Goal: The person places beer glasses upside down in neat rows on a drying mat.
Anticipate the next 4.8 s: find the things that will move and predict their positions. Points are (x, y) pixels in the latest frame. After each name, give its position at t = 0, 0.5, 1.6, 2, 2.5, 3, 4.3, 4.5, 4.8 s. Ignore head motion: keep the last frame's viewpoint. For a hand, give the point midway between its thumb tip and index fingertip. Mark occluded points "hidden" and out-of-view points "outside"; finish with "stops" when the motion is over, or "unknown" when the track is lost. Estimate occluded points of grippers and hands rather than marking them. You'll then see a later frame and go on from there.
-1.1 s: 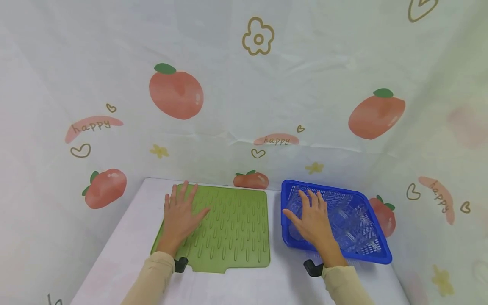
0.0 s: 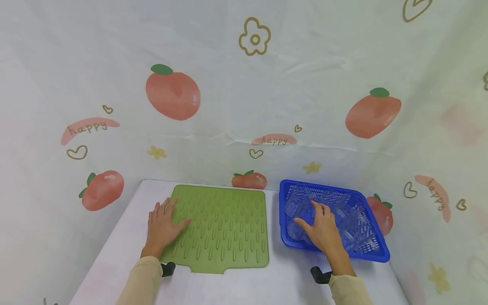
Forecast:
clear glass beer mug: (306, 226) (306, 226) (305, 226) (304, 225) (306, 221) (304, 215) (289, 210) (285, 210) (278, 207)
left hand: (179, 209) (176, 213) (177, 220) stops
right hand: (304, 211) (304, 214) (302, 215) (303, 215) (306, 212) (307, 206) (302, 200) (298, 200) (290, 200)

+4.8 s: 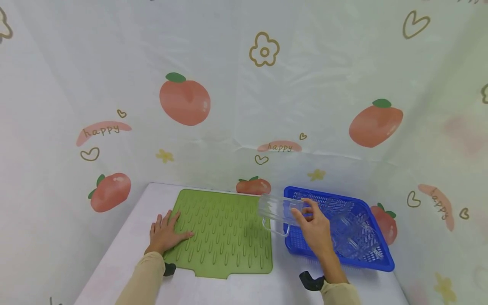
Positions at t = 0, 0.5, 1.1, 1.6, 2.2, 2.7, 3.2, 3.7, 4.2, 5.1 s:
clear glass beer mug: (283, 211) (270, 210) (254, 202) (244, 200) (231, 201) (225, 204) (219, 206) (218, 207) stops
right hand: (295, 205) (284, 203) (269, 198) (256, 197) (243, 198) (236, 201) (231, 203) (229, 204) stops

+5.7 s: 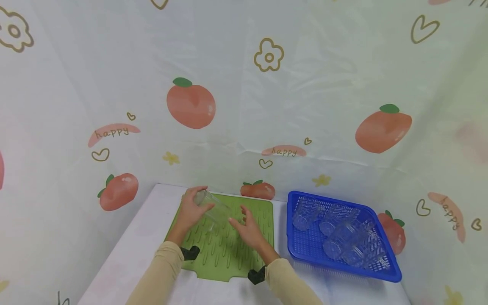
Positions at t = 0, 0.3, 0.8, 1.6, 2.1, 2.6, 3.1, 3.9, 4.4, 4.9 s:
clear glass beer mug: (214, 208) (210, 206) (202, 202) (202, 199) stops
left hand: (208, 197) (206, 195) (201, 191) (202, 189) (203, 191) (201, 190) (194, 196) (189, 217) (191, 226) (191, 226)
right hand: (233, 212) (236, 212) (240, 212) (253, 209) (263, 206) (266, 206) (270, 206) (280, 202) (286, 201) (292, 200)

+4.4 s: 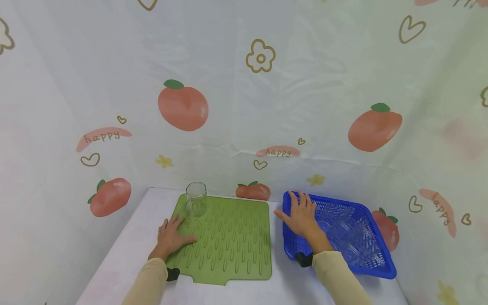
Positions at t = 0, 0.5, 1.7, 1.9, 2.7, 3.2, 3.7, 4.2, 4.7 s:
right hand: (281, 202) (288, 200) (294, 200) (295, 201) (297, 203) (299, 201) (301, 200) (302, 198) (305, 197)

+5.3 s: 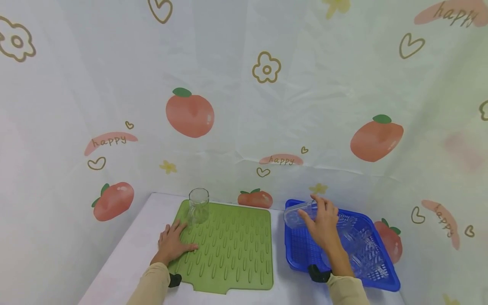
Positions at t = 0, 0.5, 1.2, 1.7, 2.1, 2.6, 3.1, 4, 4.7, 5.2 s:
clear glass beer mug: (302, 214) (292, 215) (275, 218) (260, 223) (255, 224) (248, 226) (242, 223) (233, 227) (230, 225) (228, 225)
right hand: (304, 205) (296, 205) (283, 210) (270, 215) (265, 216) (258, 218) (253, 217) (243, 221) (240, 219) (237, 219)

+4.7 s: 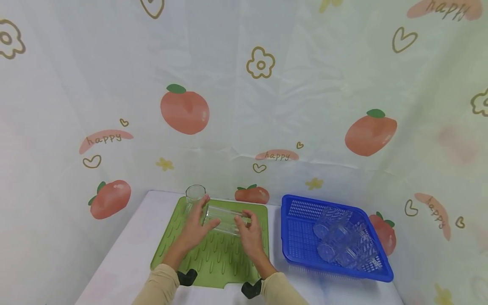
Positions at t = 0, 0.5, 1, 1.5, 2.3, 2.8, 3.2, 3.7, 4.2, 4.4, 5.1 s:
clear glass beer mug: (226, 221) (224, 221) (224, 221) (224, 220) (221, 213) (226, 207) stops
left hand: (210, 208) (213, 210) (215, 210) (216, 212) (217, 206) (226, 203) (233, 203) (233, 203) (233, 201) stops
right hand: (237, 215) (233, 215) (234, 215) (237, 218) (252, 214) (266, 215) (271, 214) (278, 215) (285, 214) (287, 214) unknown

